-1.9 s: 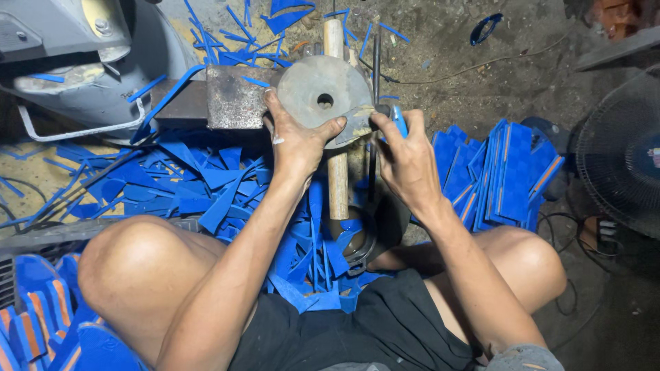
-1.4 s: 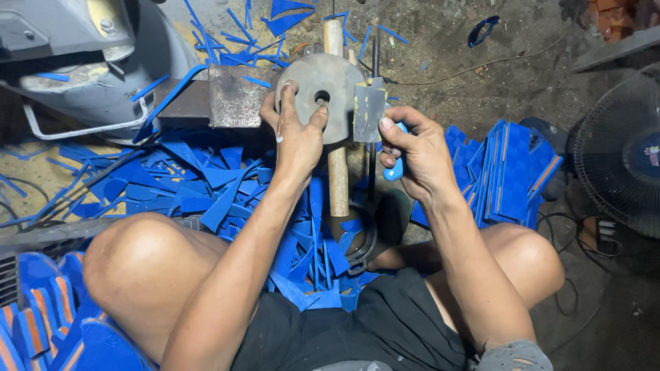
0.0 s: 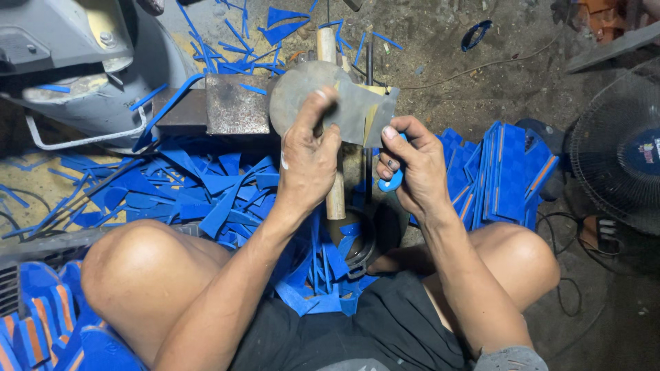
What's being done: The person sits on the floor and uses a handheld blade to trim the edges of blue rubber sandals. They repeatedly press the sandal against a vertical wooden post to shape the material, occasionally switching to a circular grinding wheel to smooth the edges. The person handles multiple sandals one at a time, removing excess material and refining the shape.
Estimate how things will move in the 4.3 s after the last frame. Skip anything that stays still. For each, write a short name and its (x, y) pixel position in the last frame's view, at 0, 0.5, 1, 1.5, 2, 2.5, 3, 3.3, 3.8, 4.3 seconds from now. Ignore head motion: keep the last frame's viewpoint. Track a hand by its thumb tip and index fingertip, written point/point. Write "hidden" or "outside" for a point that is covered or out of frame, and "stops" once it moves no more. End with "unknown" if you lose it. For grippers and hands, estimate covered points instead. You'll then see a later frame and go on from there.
blue-handled curved knife: (394, 165) (389, 155) (386, 158) (397, 151) (378, 104) (363, 129) (353, 232) (361, 213) (384, 163) (367, 133)
round grey grinding wheel: (313, 105) (313, 105) (313, 105) (313, 105) (313, 105) (312, 103) (315, 102) (316, 101) (319, 96) (328, 95)
small grey sandpaper piece: (366, 114) (360, 121) (368, 136) (360, 127) (327, 114) (327, 117) (332, 118) (334, 118) (334, 117) (337, 121)
left hand: (335, 128)/(336, 100) (352, 132)/(346, 116) (365, 147)/(362, 129) (359, 143)/(355, 132) (319, 124)/(305, 95) (324, 129)/(259, 109) (326, 127)/(264, 93) (326, 123)/(262, 89) (327, 125)/(271, 91) (333, 134)/(281, 93)
right hand: (389, 131)/(389, 127) (380, 135)/(383, 123) (368, 145)/(385, 114) (382, 138)/(386, 125) (346, 105)/(364, 84) (337, 117)/(357, 98) (357, 238)/(356, 225) (337, 228)/(335, 219) (384, 177)/(383, 158) (369, 149)/(365, 130)

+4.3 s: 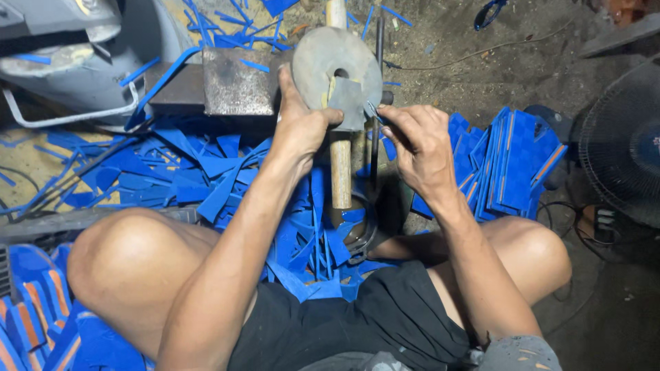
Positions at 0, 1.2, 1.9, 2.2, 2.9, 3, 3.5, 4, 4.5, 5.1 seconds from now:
blue-handled curved knife: (379, 117) (370, 125) (370, 128) (370, 124) (370, 123) (369, 122) (369, 125) (371, 128) (376, 154) (372, 154)
left hand: (340, 116)/(285, 70) (344, 96)/(282, 62) (342, 103)/(285, 63) stops
right hand: (380, 134)/(378, 114) (385, 144)/(366, 123) (390, 153)/(367, 120) (389, 157)/(367, 121) (393, 156)/(370, 123) (392, 152)/(370, 122) (393, 155)/(369, 122) (388, 143)/(375, 122) (376, 127)/(376, 129) (372, 129)/(376, 134)

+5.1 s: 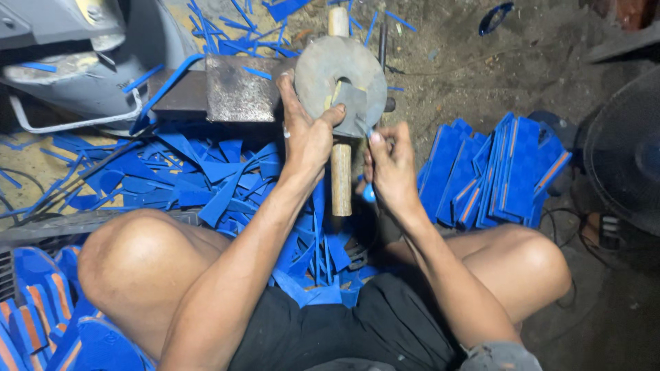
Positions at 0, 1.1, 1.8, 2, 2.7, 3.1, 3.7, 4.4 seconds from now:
blue-handled curved knife: (372, 163) (369, 163) (369, 158) (369, 157) (368, 156) (386, 162) (369, 153) (370, 154)
right hand: (372, 138)/(376, 143) (371, 138)/(376, 144) (373, 135)/(378, 142) (372, 138)/(378, 144) (370, 137)/(375, 143) (389, 139)/(392, 143) (371, 137)/(376, 145) (373, 137)/(376, 144)

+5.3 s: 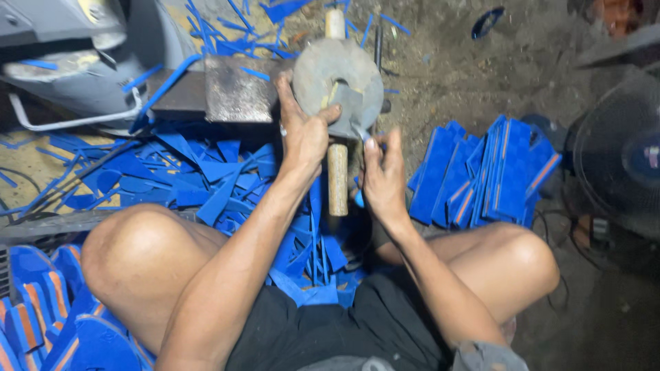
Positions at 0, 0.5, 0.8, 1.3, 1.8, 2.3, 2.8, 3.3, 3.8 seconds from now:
blue-handled curved knife: (365, 157) (367, 139) (375, 139) (377, 133) (378, 130) (377, 131) (376, 132) (383, 160) (367, 164)
right hand: (369, 141)/(372, 148) (367, 151)/(366, 135) (374, 155)/(363, 137) (374, 152)/(363, 138) (377, 157)/(364, 135) (374, 153)/(363, 137) (378, 154)/(364, 138) (383, 149)/(381, 140) (367, 137)/(369, 137)

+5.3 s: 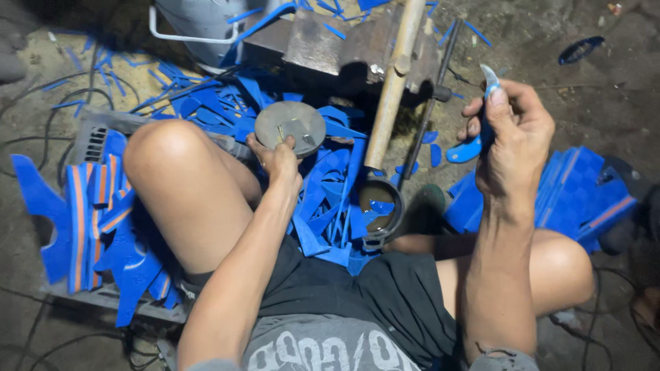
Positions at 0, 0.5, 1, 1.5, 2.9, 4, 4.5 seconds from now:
blue-handled curved knife: (485, 118) (535, 145) (538, 150) (525, 133) (425, 141) (401, 130) (391, 124)
round grey grinding wheel: (290, 128) (299, 145) stops
small grey sandpaper piece: (296, 135) (256, 127) stops
blue rubber sandal piece with orange stripe: hidden hidden hidden hidden (358, 67) (348, 82) (372, 120)
left hand: (292, 133)/(252, 126) (347, 181)/(335, 158) (357, 179)/(358, 169) (339, 191)/(337, 161) (333, 13)/(361, 32) (327, 21)/(360, 36) (359, 59)/(382, 77)
right hand: (495, 89)/(491, 84) (524, 128)/(522, 123) (525, 141)/(531, 138) (508, 131)/(517, 128) (390, 165)/(407, 117) (398, 132)/(391, 107) (389, 132)/(391, 103)

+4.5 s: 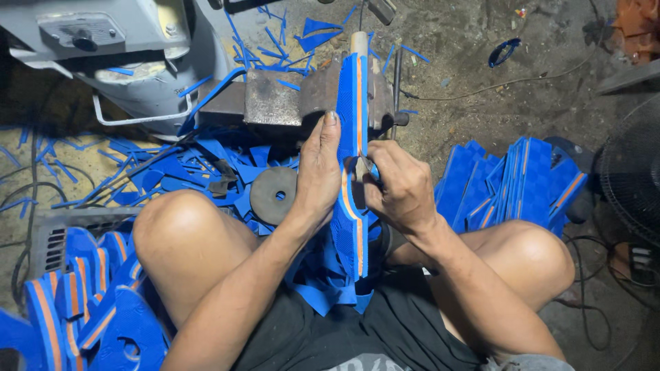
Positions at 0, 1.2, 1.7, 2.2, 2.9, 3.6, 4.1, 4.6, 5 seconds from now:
blue-handled curved knife: (372, 171) (372, 170) (380, 152) hidden hidden (441, 129) (376, 192) (370, 196) (368, 193)
blue rubber sandal piece with orange stripe: (352, 170) (355, 173) (361, 188) (370, 200) (363, 209) (321, 91) (309, 81) (320, 92) (324, 94)
left hand: (328, 118)/(351, 127) (331, 120)/(350, 138) (343, 131)/(366, 148) (356, 146)/(377, 160) (358, 153)/(376, 163) (279, 108)/(334, 103) (289, 81)/(289, 87) (295, 87)/(304, 82) (306, 88)/(323, 91)
right hand: (371, 178)/(368, 153) (370, 170)/(379, 161) (369, 151)/(387, 147) (390, 127)/(399, 127) (392, 122)/(400, 115) (445, 105)/(425, 107) (372, 196)/(366, 171) stops

